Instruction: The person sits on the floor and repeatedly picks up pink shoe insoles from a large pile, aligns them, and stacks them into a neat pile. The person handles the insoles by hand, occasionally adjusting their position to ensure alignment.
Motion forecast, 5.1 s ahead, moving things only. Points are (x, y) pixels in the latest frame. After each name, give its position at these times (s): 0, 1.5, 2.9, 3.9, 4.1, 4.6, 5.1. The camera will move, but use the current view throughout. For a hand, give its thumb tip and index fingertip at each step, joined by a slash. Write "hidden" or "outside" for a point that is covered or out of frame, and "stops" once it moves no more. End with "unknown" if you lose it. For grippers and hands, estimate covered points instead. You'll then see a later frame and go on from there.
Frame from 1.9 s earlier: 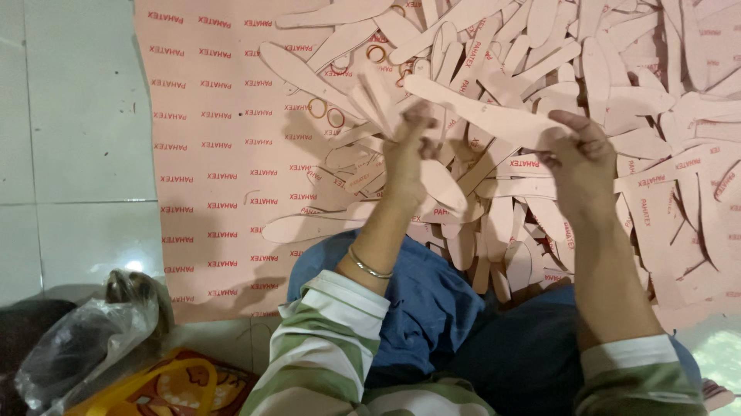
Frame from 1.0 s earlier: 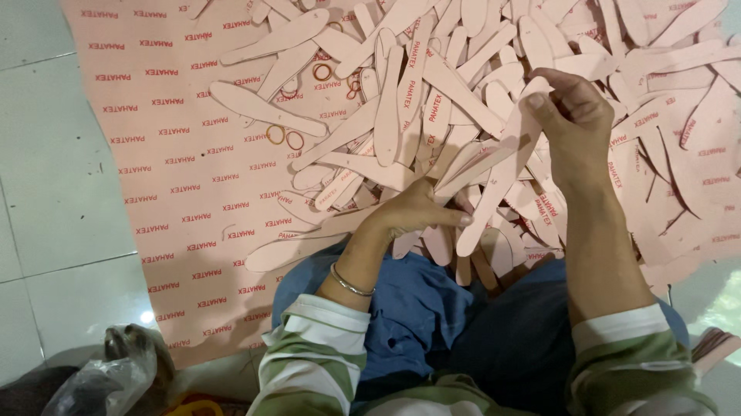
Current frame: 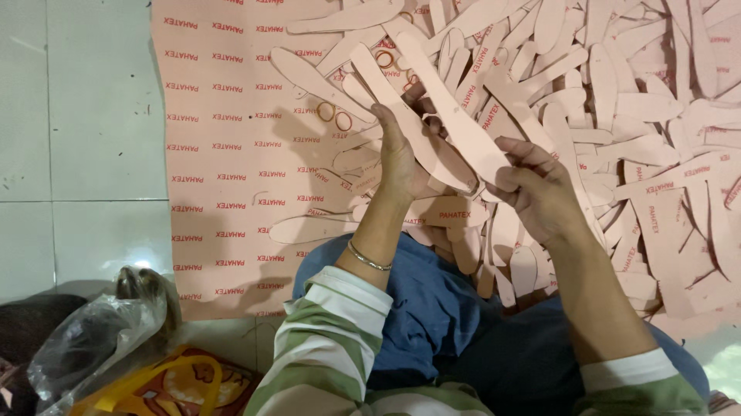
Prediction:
stack of pink insoles: (415, 129) (477, 152) (445, 142) (438, 142) (393, 134) (403, 146) (436, 147)
pink insole: hidden (572, 148) (523, 154) (513, 148) (493, 158) (493, 158) (492, 152)
left hand: (375, 107)/(424, 87) (477, 169)/(488, 128) (479, 151)/(478, 153) (460, 146)/(453, 142) (400, 123)/(405, 116) (414, 144)/(411, 142) (465, 155)/(452, 146)
right hand: (506, 172)/(501, 144) (605, 138)/(597, 141) (562, 156)/(558, 162) (589, 150)/(572, 152) (591, 157)/(575, 153) (591, 157)/(572, 156) (503, 158)/(498, 154)

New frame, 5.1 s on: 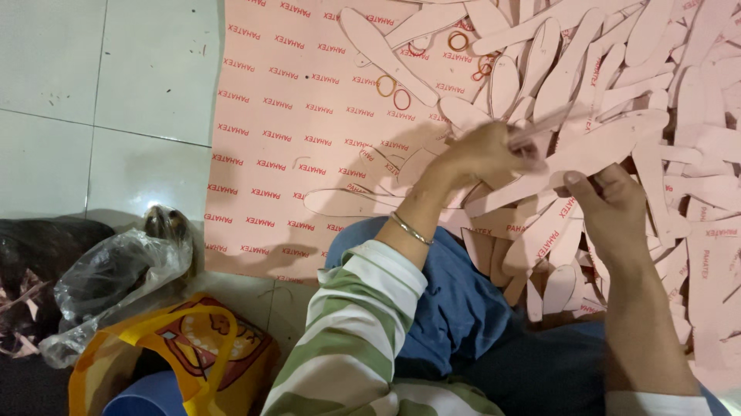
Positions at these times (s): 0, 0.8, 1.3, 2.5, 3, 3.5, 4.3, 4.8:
stack of pink insoles: (498, 144) (432, 101) (584, 209) (535, 168) (466, 120) (448, 110) (502, 131) (503, 118)
pink insole: (570, 162) (586, 169) hidden hidden hidden hidden hidden hidden
pink insole: hidden hidden hidden hidden hidden (575, 151) (614, 128) (526, 144)
left hand: (529, 159)/(515, 146) (450, 88)/(449, 76) (613, 235)/(624, 182) (545, 155)/(572, 155) (449, 73)/(494, 82) (423, 69)/(470, 68) (481, 88)/(552, 104) (499, 104)/(541, 98)
right hand: (574, 171)/(567, 165) (557, 193)/(563, 170) (563, 180)/(573, 153) (553, 200)/(539, 209) (492, 259)/(485, 236) (495, 250)/(476, 231) (591, 184)/(599, 167) (558, 198)/(560, 189)

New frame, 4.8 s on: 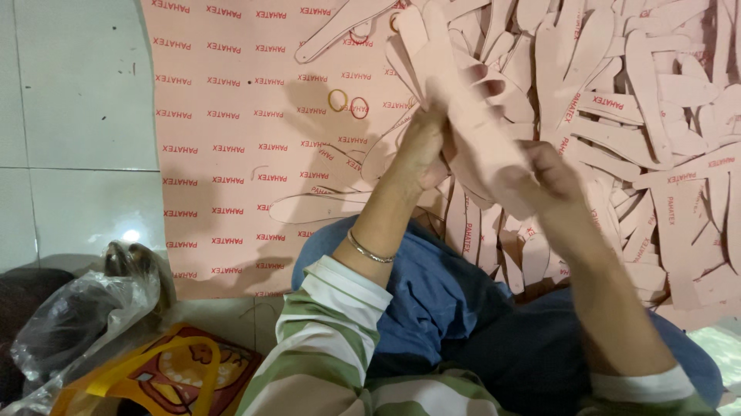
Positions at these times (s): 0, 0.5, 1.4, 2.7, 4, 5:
stack of pink insoles: (449, 98) (455, 107) (412, 97) (328, 82) (344, 73) (374, 87)
pink insole: (477, 121) (478, 127) (482, 67) hidden hidden hidden
bunch of printed pink insoles: hidden hidden hidden (587, 140) (548, 123) (548, 123)
left hand: (442, 85)/(484, 72) (448, 89)/(489, 68) (432, 77)/(442, 90) (304, 53)/(328, 57) (331, 48)/(350, 57) (371, 57)/(380, 56)
right hand: (517, 171)/(518, 162) (511, 155)/(518, 144) (442, 228)/(454, 172) (620, 171)/(619, 148) (446, 228)/(454, 214) (521, 169)/(544, 151)

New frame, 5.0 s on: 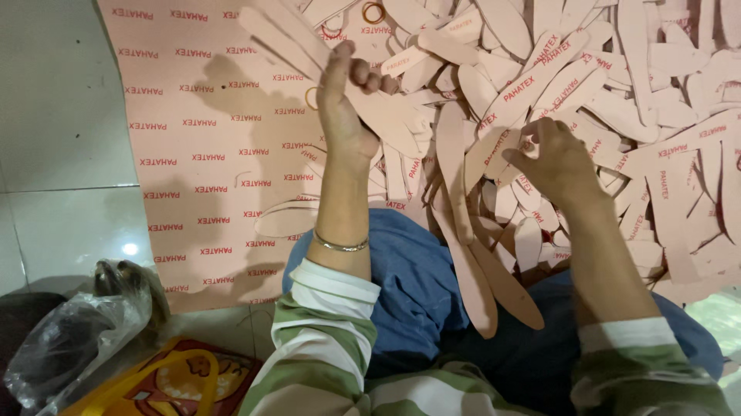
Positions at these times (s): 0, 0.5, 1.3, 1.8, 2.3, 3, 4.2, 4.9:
stack of pink insoles: (347, 83) (370, 91) (393, 102) (395, 100) (451, 123) (455, 130) (387, 92) (465, 124)
pink insole: (465, 263) (465, 263) (465, 263) (473, 257) (518, 142) hidden hidden hidden
pink insole: (500, 277) (500, 277) (500, 277) (500, 277) (515, 219) (536, 136) hidden hidden
left hand: (341, 52)/(350, 50) (369, 59)/(375, 51) (406, 70)/(418, 58) (413, 76)/(421, 66) (482, 132)/(480, 129) (483, 146)/(480, 139) (409, 76)/(409, 67) (494, 133)/(496, 128)
right hand: (507, 154)/(529, 134) (464, 189)/(464, 159) (528, 118)/(519, 110) (443, 209)/(440, 188) (549, 122)/(529, 110) (551, 122)/(548, 94) (531, 226)/(528, 210) (533, 222)/(532, 213)

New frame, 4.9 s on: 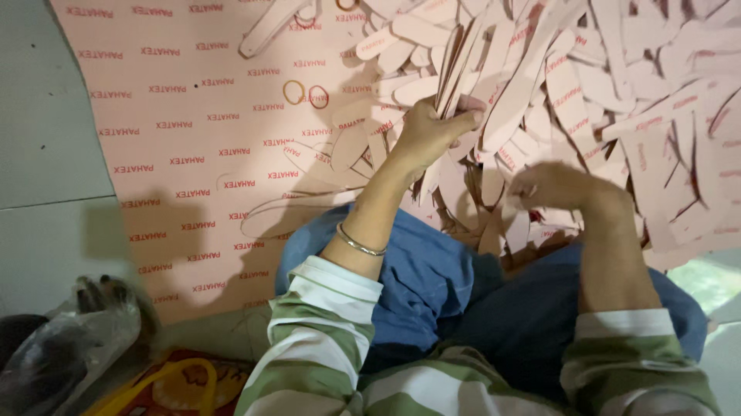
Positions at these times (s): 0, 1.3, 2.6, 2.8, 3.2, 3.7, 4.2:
stack of pink insoles: (448, 110) (459, 113) (429, 112) (430, 111) (418, 87) (415, 84) (426, 88)
pink insole: (515, 214) (505, 171) (461, 149) (463, 148) (469, 148) (476, 157) (480, 151)
left hand: (478, 117)/(479, 112) (501, 127)/(496, 122) (464, 112)/(458, 112) (465, 112)/(457, 111) (458, 83)/(457, 91) (459, 94)/(461, 90) (461, 99)/(465, 95)
right hand: (520, 203)/(518, 195) (529, 132)/(527, 116) (477, 142)/(469, 121) (477, 141)/(470, 121) (481, 138)/(469, 116) (488, 149)/(471, 127) (495, 140)/(482, 121)

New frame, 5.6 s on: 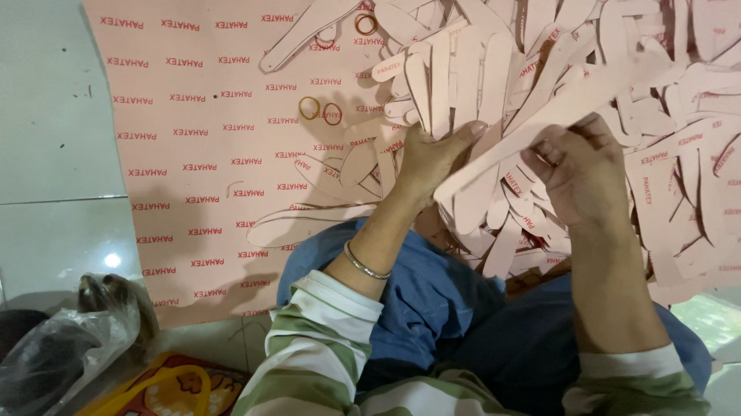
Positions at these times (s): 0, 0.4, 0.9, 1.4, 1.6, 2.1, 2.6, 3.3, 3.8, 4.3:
stack of pink insoles: (452, 127) (448, 120) (430, 121) (452, 120) (452, 119) (456, 126) (450, 132) (445, 138) (453, 142) (457, 136)
pink insole: (544, 125) (526, 108) (470, 120) (473, 116) (471, 113) (470, 120) hidden hidden hidden hidden
pink insole with red lettering: hidden hidden hidden (514, 84) (544, 114) (547, 112) (517, 109) (538, 122) (533, 151) (564, 164)
left hand: (478, 130)/(477, 123) (463, 114)/(461, 105) (444, 103)/(439, 96) (472, 124)/(468, 109) (474, 125)/(469, 110) (461, 122)/(475, 117) (475, 125)/(481, 120) (471, 118)/(478, 111) (463, 127)/(484, 122) (472, 125)/(484, 124)
right hand: (556, 132)/(557, 124) (542, 131)/(532, 132) (501, 152)/(540, 105) (531, 143)/(529, 118) (548, 142)/(540, 120) (538, 137)/(539, 111) (502, 153)/(506, 136) (512, 156)/(516, 146) (502, 154)/(506, 148) (533, 162)/(542, 157)

